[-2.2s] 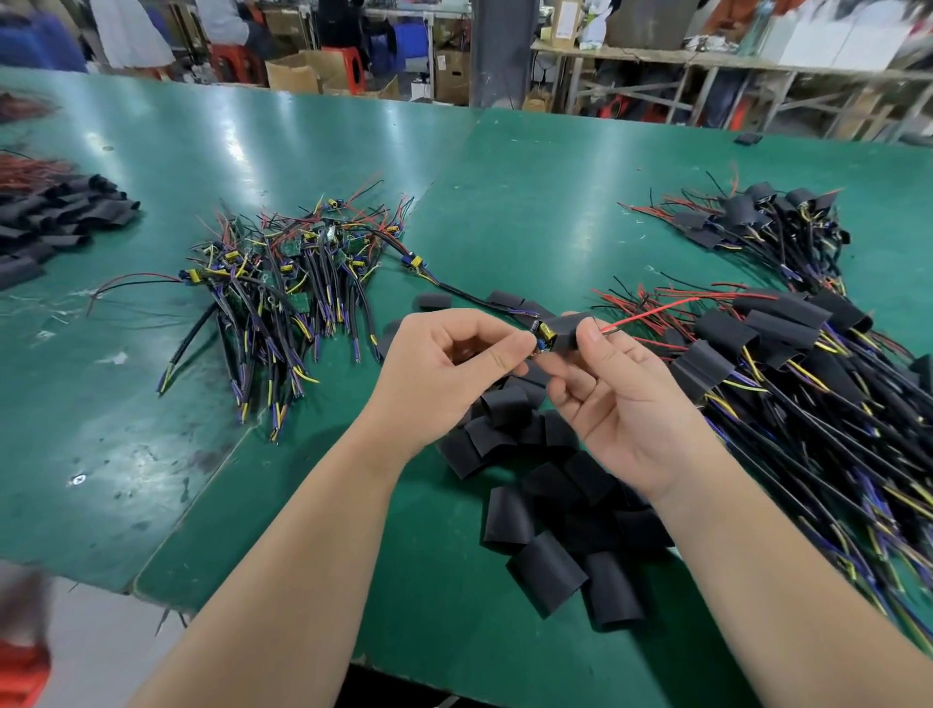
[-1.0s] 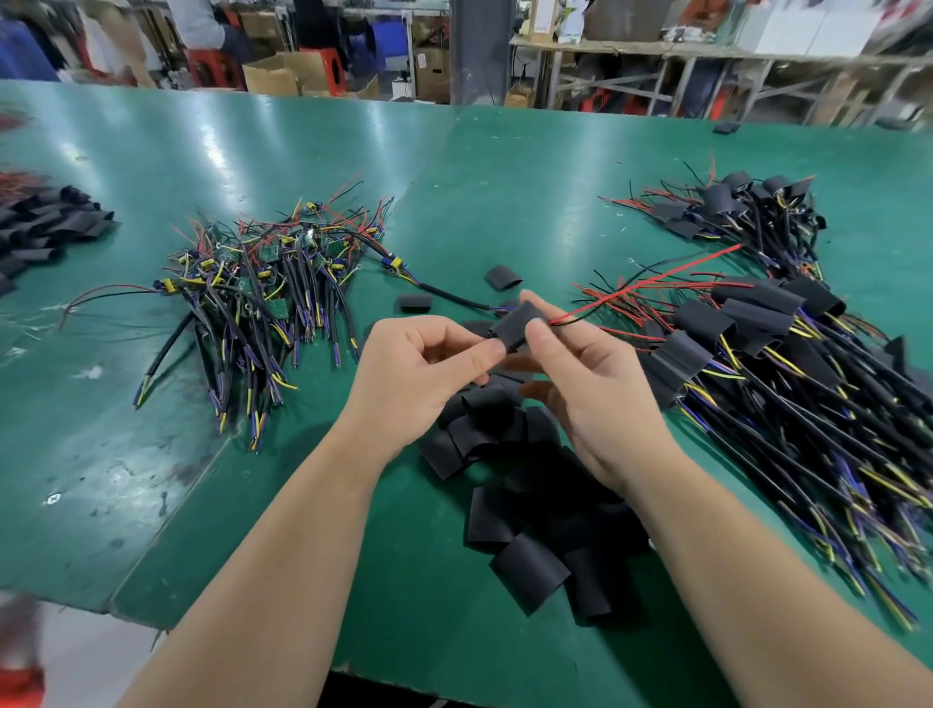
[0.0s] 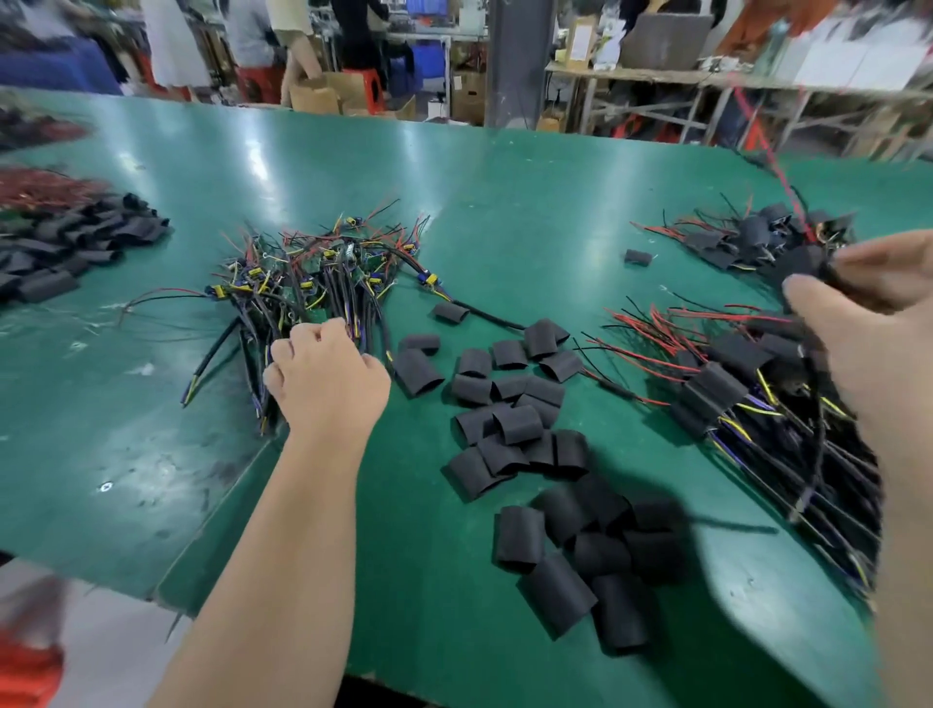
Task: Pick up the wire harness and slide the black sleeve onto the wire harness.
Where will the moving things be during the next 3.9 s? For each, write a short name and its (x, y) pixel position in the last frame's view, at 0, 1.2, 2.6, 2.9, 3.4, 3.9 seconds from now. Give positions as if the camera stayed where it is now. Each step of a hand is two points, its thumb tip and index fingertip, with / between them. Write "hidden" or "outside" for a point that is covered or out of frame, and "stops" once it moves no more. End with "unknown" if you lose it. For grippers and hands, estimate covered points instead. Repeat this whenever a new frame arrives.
black sleeve: (797, 267) (799, 353) stops
wire harness with red lead: hidden (305, 249) (547, 355) (462, 323) (450, 313) (447, 309)
left hand: (358, 353)/(336, 327) (284, 287)/(284, 292) (506, 372)/(514, 363) (426, 346)/(446, 339) (415, 330)/(437, 333) (411, 327)/(432, 327)
right hand: (801, 271)/(834, 246) (671, 357)/(658, 347) (573, 374)/(580, 367) (559, 624)/(537, 523) (554, 481)/(588, 456) (492, 430)/(490, 366)

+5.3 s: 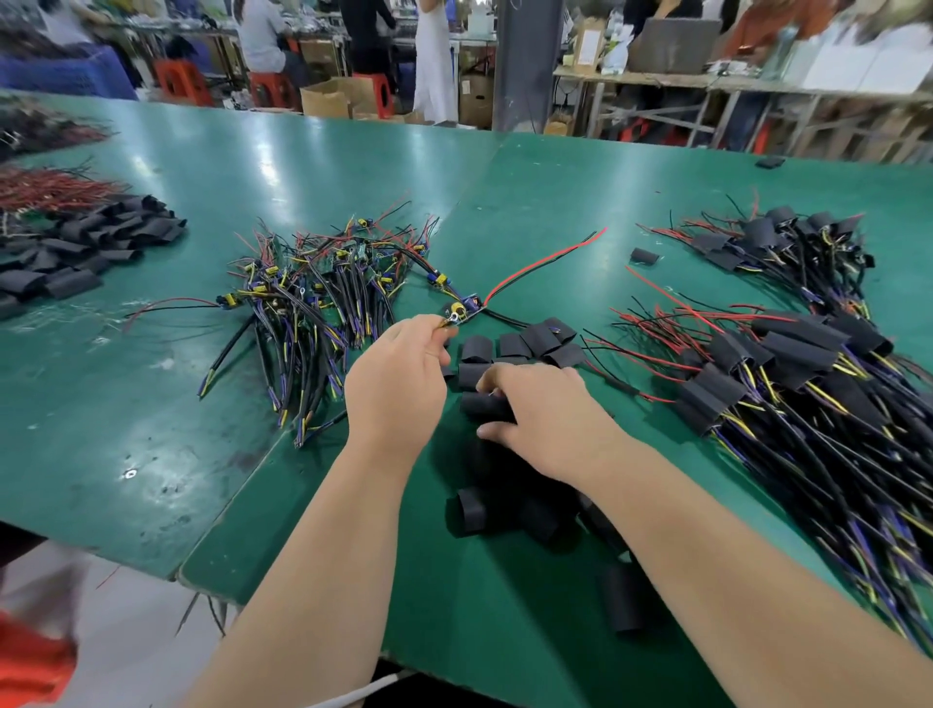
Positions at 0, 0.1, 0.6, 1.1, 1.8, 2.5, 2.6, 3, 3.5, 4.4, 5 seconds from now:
wire harness with red lead: (462, 309) (461, 310) (470, 311) (501, 333) (549, 360) (548, 359) (554, 362) (569, 373) (574, 363) (582, 365) (803, 329)
black sleeve: (485, 407) (479, 413) (626, 324) (697, 315) (598, 347) (597, 360) (592, 360) (573, 370) (574, 363) (578, 365) (676, 364)
left hand: (423, 330)/(442, 324) (420, 333)/(442, 327) (417, 358)/(448, 324) (439, 361)/(468, 336) (498, 366)/(516, 369) (489, 371)/(515, 361) (493, 381)/(524, 371) (527, 379)/(527, 399) (533, 377)/(538, 329) (563, 383)/(553, 373) (361, 363)/(334, 350)
right hand: (474, 424)/(479, 383) (474, 429)/(484, 399) (597, 340)/(610, 321) (721, 310)/(682, 314) (583, 354)/(614, 338) (592, 369)/(611, 350) (586, 368)/(601, 352) (553, 396)/(569, 347) (568, 373)/(598, 357) (573, 371)/(584, 342) (751, 335)/(746, 306)

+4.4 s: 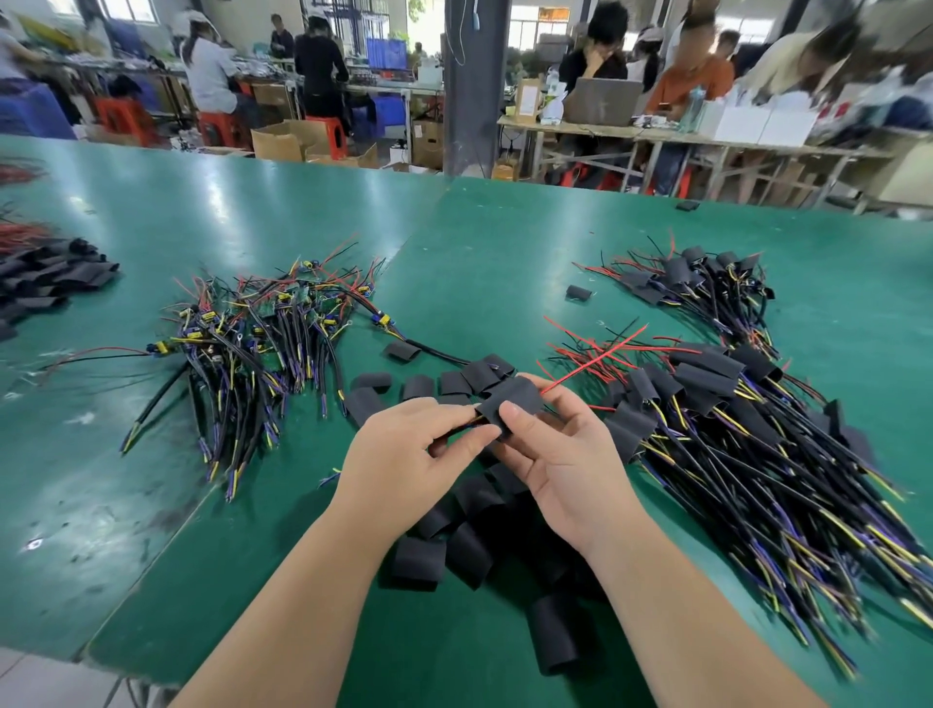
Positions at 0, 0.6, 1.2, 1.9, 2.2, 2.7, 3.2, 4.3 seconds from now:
wire harness with red lead: (506, 404) (700, 363) (702, 399) stops
black sleeve: (510, 401) (597, 397) (697, 392) stops
wire harness with red lead: hidden hidden (284, 316) (553, 381) (516, 396) (431, 370) (384, 332) (412, 353)
black sleeve: (428, 516) (428, 516) (428, 516) (428, 516) (428, 516) (436, 511) (479, 459) (577, 370)
left hand: (492, 422)/(485, 412) (300, 409)/(272, 396) (230, 354)/(243, 347) (442, 381)/(442, 352) (459, 408)/(475, 377) (387, 373)/(393, 369) (350, 350)/(364, 351) (372, 363)/(383, 365)
right hand: (501, 409)/(511, 381) (660, 368)/(655, 341) (543, 423)/(528, 414) (539, 389)/(532, 363) (494, 412)/(500, 383) (409, 528)/(395, 499) (457, 470)/(458, 442) (597, 357)/(596, 346)

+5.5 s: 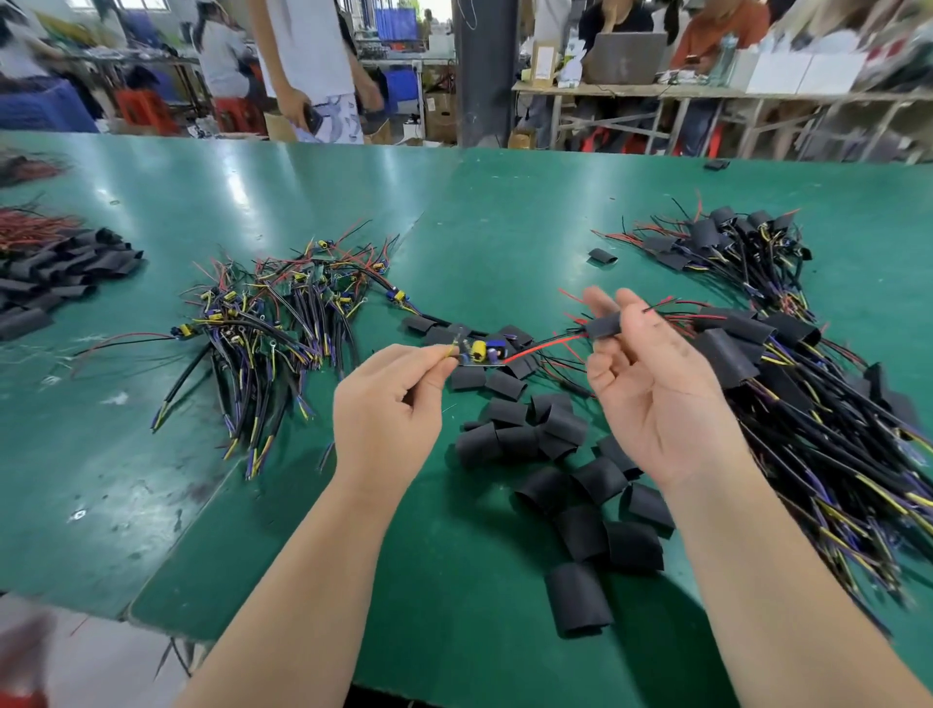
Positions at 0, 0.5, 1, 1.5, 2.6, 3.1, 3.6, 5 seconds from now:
wire harness with red lead: (485, 350) (516, 355) (508, 359) (495, 370) (486, 373) (503, 366) (495, 373) (734, 254)
black sleeve: (604, 327) (556, 343) (547, 346) (519, 363) (505, 370) (509, 363) (501, 370) (731, 238)
left hand: (437, 354)/(446, 345) (482, 363)/(486, 348) (485, 365)/(494, 363) (487, 376)/(492, 368) (483, 376)/(459, 394) (489, 388)/(485, 382) (491, 378)/(479, 373) (323, 387)/(292, 375)
right hand: (628, 315)/(619, 294) (564, 342)/(560, 323) (561, 342)/(551, 331) (552, 349)/(537, 359) (531, 353)/(487, 363) (542, 347)/(520, 342) (533, 362)/(507, 344) (749, 235)/(765, 218)

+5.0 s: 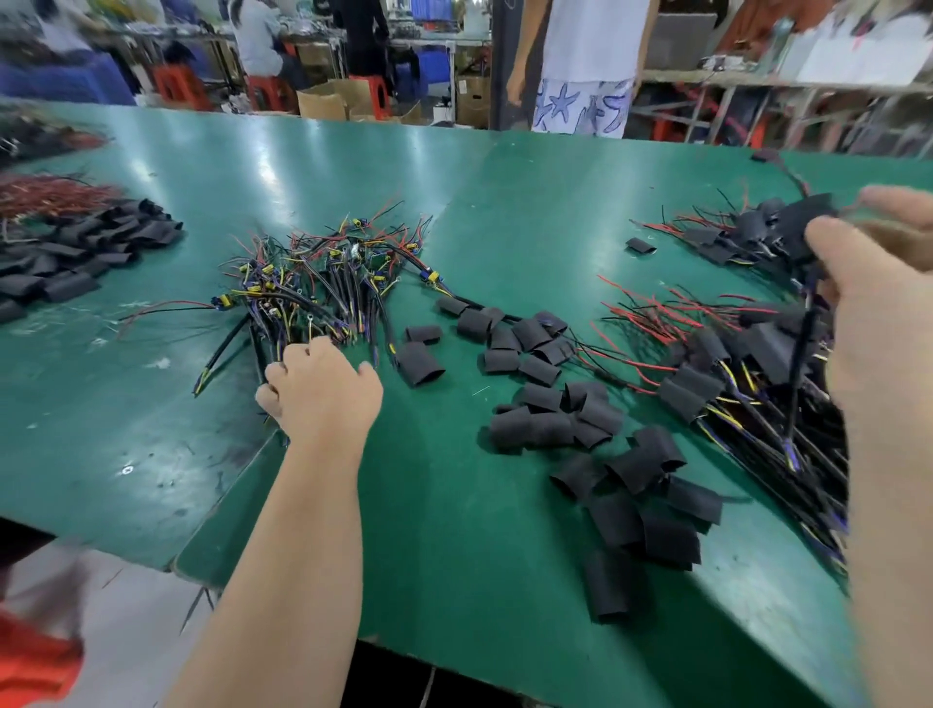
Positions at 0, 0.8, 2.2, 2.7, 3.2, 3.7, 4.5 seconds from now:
wire harness with red lead: (806, 241) (758, 342) stops
black sleeve: (805, 223) (735, 336) stops
wire harness with red lead: hidden (369, 299) (567, 380) (510, 328) (489, 325) (490, 320) (512, 332)
black sleeve: hidden hidden hidden hidden hidden (570, 435) (730, 317)
left hand: (358, 363)/(328, 350) (379, 340)/(394, 328) (551, 401)/(556, 415) (501, 350)/(504, 352) (476, 337)/(475, 339) (475, 335)/(474, 336) (492, 347)/(497, 347)
right hand: (823, 222)/(841, 204) (633, 344)/(616, 337) (578, 380)/(580, 334) (655, 550)/(654, 475) (591, 430)/(603, 413) (541, 455)/(551, 417) (669, 321)/(689, 303)

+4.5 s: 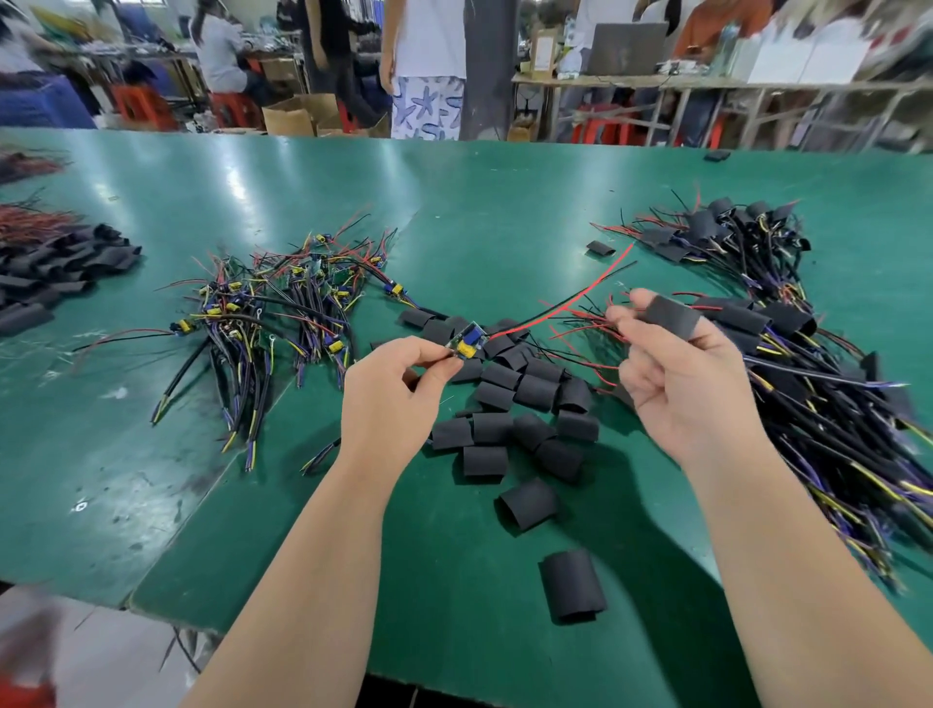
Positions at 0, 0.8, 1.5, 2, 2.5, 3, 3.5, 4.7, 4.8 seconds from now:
wire harness with red lead: (468, 342) (481, 360) (478, 354) (492, 351) (524, 358) (529, 380) (528, 392) (554, 339) (613, 297)
black sleeve: (671, 317) (678, 305) (681, 310) (628, 329) (569, 340) (561, 355) (542, 379) (560, 333) (618, 290)
left hand: (450, 357)/(454, 358) (464, 366)/(470, 368) (463, 362)/(468, 364) (475, 362)/(479, 367) (512, 379)/(509, 391) (518, 406)/(508, 419) (519, 412)/(508, 424) (481, 350)/(488, 374) (434, 340)/(448, 366)
right hand: (616, 323)/(632, 305) (698, 273)/(658, 273) (720, 265)/(670, 292) (646, 299)/(629, 292) (574, 339)/(576, 311) (571, 356)/(559, 339) (543, 368)/(548, 369) (553, 339)/(563, 308) (614, 295)/(635, 281)

